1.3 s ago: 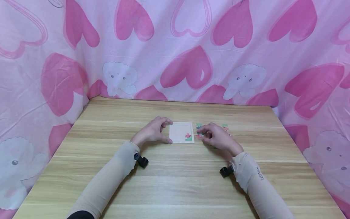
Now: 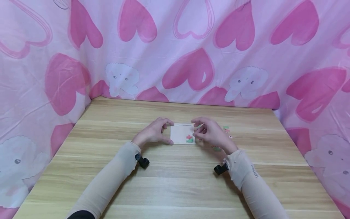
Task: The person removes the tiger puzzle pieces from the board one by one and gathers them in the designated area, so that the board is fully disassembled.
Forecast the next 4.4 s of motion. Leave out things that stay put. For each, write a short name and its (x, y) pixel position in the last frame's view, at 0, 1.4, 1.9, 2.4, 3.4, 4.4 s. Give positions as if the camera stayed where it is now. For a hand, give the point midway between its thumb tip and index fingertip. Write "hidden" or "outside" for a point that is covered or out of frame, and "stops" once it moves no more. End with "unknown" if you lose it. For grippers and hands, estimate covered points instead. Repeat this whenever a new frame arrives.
green and orange corner puzzle piece: (190, 139) (190, 139) (190, 138) (190, 137) (204, 147) (204, 147)
right hand: (194, 129) (190, 141) (189, 140) (190, 137) (204, 148) (205, 149)

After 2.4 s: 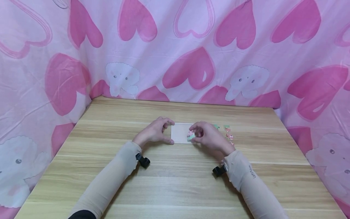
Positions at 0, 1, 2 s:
green and orange corner puzzle piece: (191, 136) (204, 146) (205, 146)
right hand: (191, 137) (205, 147) (206, 148)

